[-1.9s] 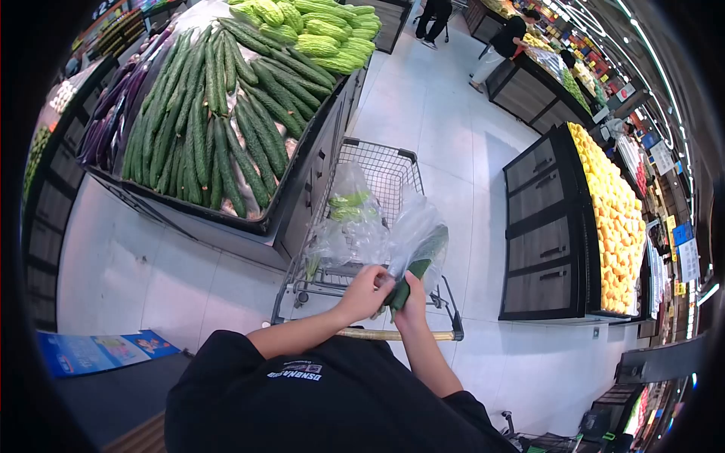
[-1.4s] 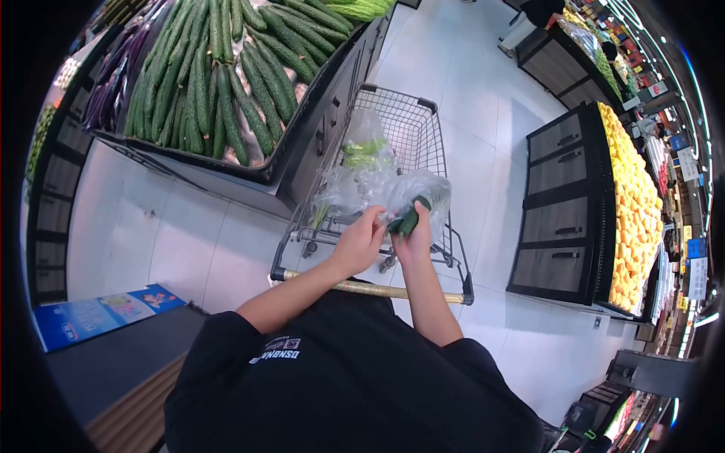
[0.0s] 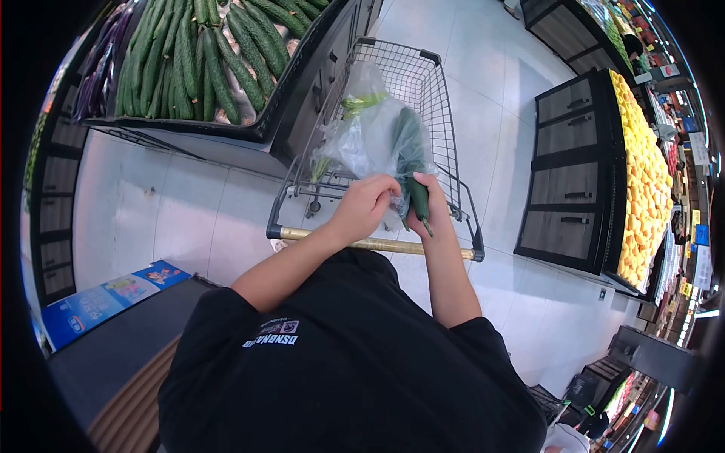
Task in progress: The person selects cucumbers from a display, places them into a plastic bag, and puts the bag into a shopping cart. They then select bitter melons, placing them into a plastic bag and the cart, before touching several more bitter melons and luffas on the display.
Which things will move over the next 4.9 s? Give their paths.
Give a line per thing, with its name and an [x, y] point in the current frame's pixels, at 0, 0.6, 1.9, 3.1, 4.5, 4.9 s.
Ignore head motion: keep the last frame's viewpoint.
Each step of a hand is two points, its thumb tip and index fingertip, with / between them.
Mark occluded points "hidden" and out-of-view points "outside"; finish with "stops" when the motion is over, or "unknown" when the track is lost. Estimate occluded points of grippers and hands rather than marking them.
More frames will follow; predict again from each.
clear plastic bag: [399, 147] [379, 139] [367, 104] stops
dark green cucumber: [417, 170] [421, 168] [143, 95] [221, 28] [169, 7] [169, 7]
dark green cucumber: [403, 170] [404, 166] [137, 109] [116, 91] [175, 36] [212, 29]
left hand: [386, 190]/[395, 190] [355, 176]/[364, 176] [186, 117]/[203, 95] [120, 84]/[137, 76] [185, 52]/[196, 42] [176, 94]/[185, 86]
right hand: [418, 172]/[409, 175] [423, 191]/[401, 178] [210, 129]/[231, 97] [248, 68]/[260, 43] [192, 87]/[211, 59] [235, 70]/[246, 52]

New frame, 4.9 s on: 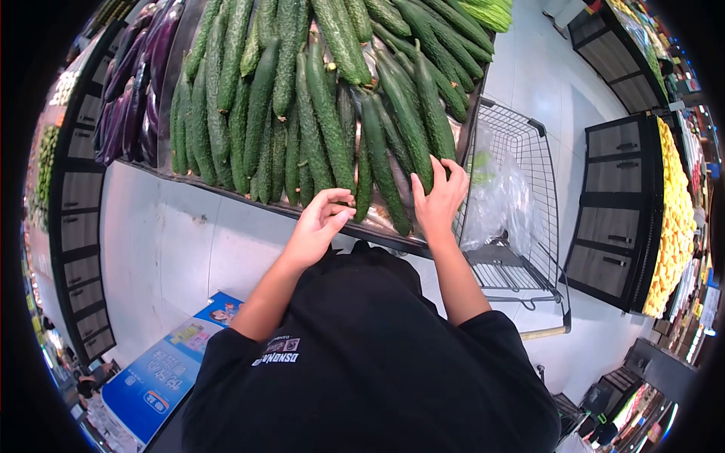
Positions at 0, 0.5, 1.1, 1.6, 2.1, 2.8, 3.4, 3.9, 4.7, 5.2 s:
dark green cucumber: [434, 111] [441, 115] [444, 98] [466, 115] [323, 99] [184, 118] [209, 102] [250, 107] [277, 100] [197, 73]
dark green cucumber: [406, 122] [420, 116] stops
left hand: [347, 213]/[349, 194] [317, 184]/[320, 176] [311, 193]/[314, 187] [285, 198]/[290, 194] [255, 177]/[263, 172] [192, 100]/[182, 85] [212, 97]/[200, 74] [261, 101]/[255, 52] outside [184, 125]/[203, 90]
right hand: [416, 178]/[434, 158] [451, 152]/[472, 134] [458, 140]/[471, 129] [480, 130]/[477, 121] [422, 133]/[401, 107] [243, 155]/[261, 142] [238, 151]/[259, 137] [264, 149]/[283, 135] [266, 142]/[286, 130] [190, 110]/[209, 96]

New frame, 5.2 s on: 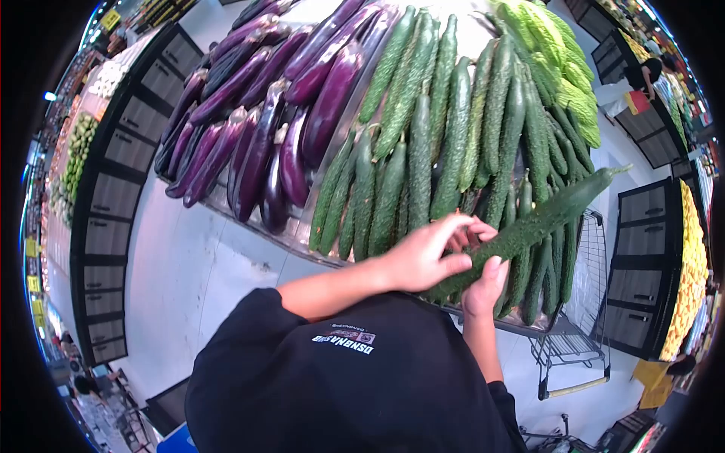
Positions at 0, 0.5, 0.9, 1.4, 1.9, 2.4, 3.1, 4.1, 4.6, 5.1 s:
dark green cucumber: [523, 232] [342, 171] [336, 167] [325, 205] stops
dark green cucumber: hidden hidden [522, 243] [522, 243] [532, 236] [454, 204] [349, 181] [352, 172] [348, 174] [343, 192]
left hand: [473, 265]/[473, 221] [333, 226]/[315, 203] [330, 213]/[310, 205] [364, 232]/[352, 222] [497, 292]/[496, 276] [444, 277]/[431, 249] [349, 231]/[329, 214] [358, 186]/[340, 163] [371, 221]/[355, 195] [457, 305]/[468, 297]
right hand: [496, 258]/[484, 233] [403, 261]/[419, 218] [425, 277]/[439, 243] [533, 280]/[542, 270] [524, 273]/[539, 258] [469, 276]/[480, 243] [446, 273]/[452, 254] [460, 304]/[471, 291] [493, 328]/[489, 332] [532, 308]/[549, 305]

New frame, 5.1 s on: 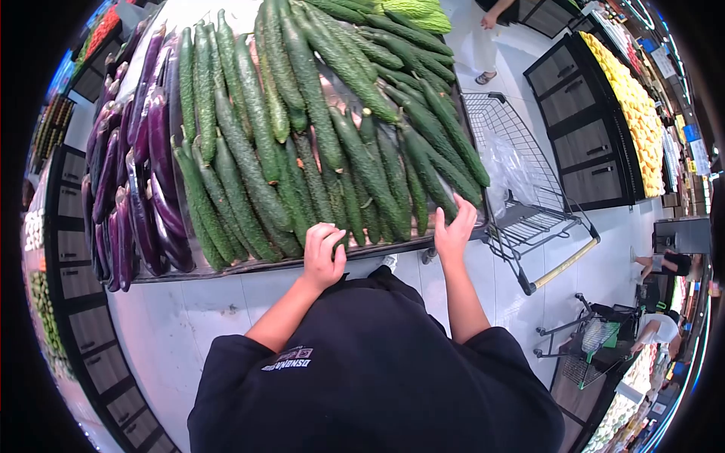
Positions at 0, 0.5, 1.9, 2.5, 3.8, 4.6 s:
dark green cucumber: [346, 48] [346, 48] [356, 41] [362, 52] [369, 61] [371, 61]
left hand: [341, 247]/[342, 232] [374, 225]/[372, 213] [342, 152]/[314, 143] [348, 143]/[331, 132] [262, 100]/[235, 83] [256, 153]/[233, 133]
right hand: [441, 209]/[457, 196] [444, 208]/[452, 190] [382, 86]/[390, 71] [389, 71]/[402, 52] [417, 126]/[422, 95] [446, 179]/[448, 157]

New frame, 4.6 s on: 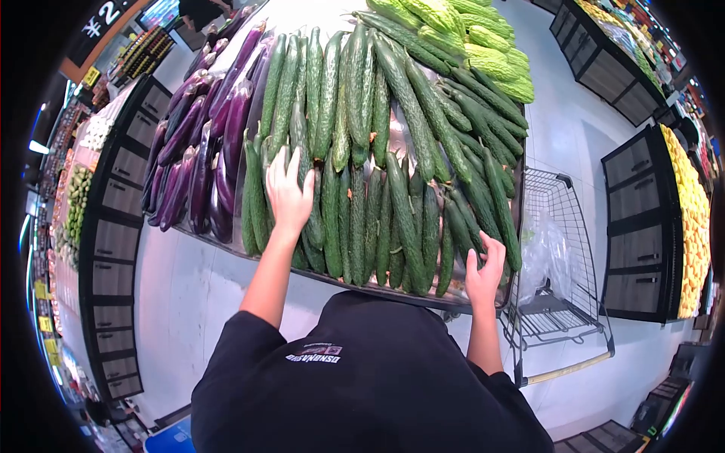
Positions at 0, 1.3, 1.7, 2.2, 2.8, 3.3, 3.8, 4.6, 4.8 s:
wire shopping cart: [553, 272] [553, 272] [553, 272] [553, 272] [554, 278] [552, 291] [568, 305] [580, 269] [582, 256]
left hand: [311, 173]/[297, 149] [386, 280]/[387, 264] [393, 291]/[391, 273] [380, 302]/[379, 281] [375, 303]/[380, 290] [470, 373]/[477, 365] [522, 399]/[526, 383] [535, 360]/[537, 346] [542, 343]/[545, 325]
right hand: [473, 253]/[482, 233] [391, 148]/[408, 105] [451, 174]/[466, 146] [542, 346]/[554, 341] [512, 366]/[521, 371] [541, 374]/[541, 374] [554, 379]/[552, 376] [564, 340]/[564, 340] [571, 322]/[570, 322]

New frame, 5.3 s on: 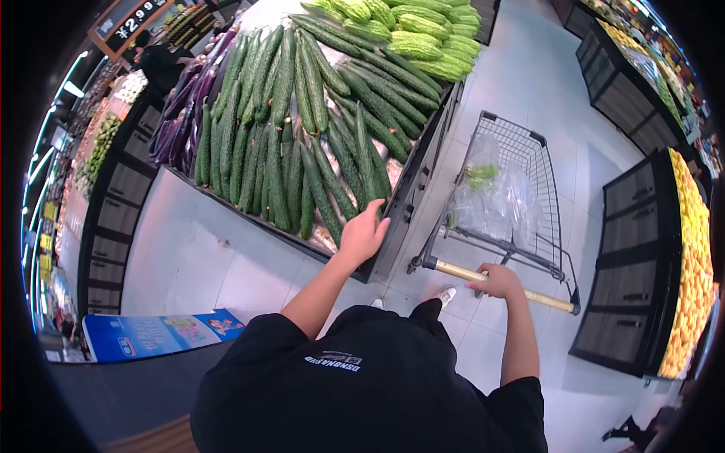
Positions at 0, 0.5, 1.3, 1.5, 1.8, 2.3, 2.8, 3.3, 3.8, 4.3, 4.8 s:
wire shopping cart: [504, 210] [533, 179] [533, 159] [529, 148] [521, 142] [513, 127] [508, 97] stops
dark green cucumber: [366, 156] [366, 156] [365, 148] [362, 127] [352, 99] [362, 108] [356, 101] [364, 93] stops
dark green cucumber: [283, 79] [283, 79] [283, 79] [283, 79] [283, 79] [283, 79] [283, 79] [307, 85] [398, 60] [372, 67] [388, 63]
left hand: [387, 222]/[382, 204] [478, 206]/[474, 202] [378, 170]/[352, 154] [377, 151]/[351, 141] [372, 114]/[344, 109] [373, 129]/[350, 127] [364, 114]/[345, 115] [323, 107]/[304, 103] [421, 87]/[410, 85] [396, 121]/[369, 114] [407, 116]/[388, 105]
right hand: [467, 286]/[481, 277] [543, 228]/[544, 223] [565, 204]/[562, 205] [565, 198]/[562, 199] [566, 191]/[562, 193] [554, 181]/[555, 174] [490, 146]/[485, 138] [481, 123]/[475, 115] [412, 89]/[405, 84] [385, 89]/[390, 79] [415, 91]/[410, 79]

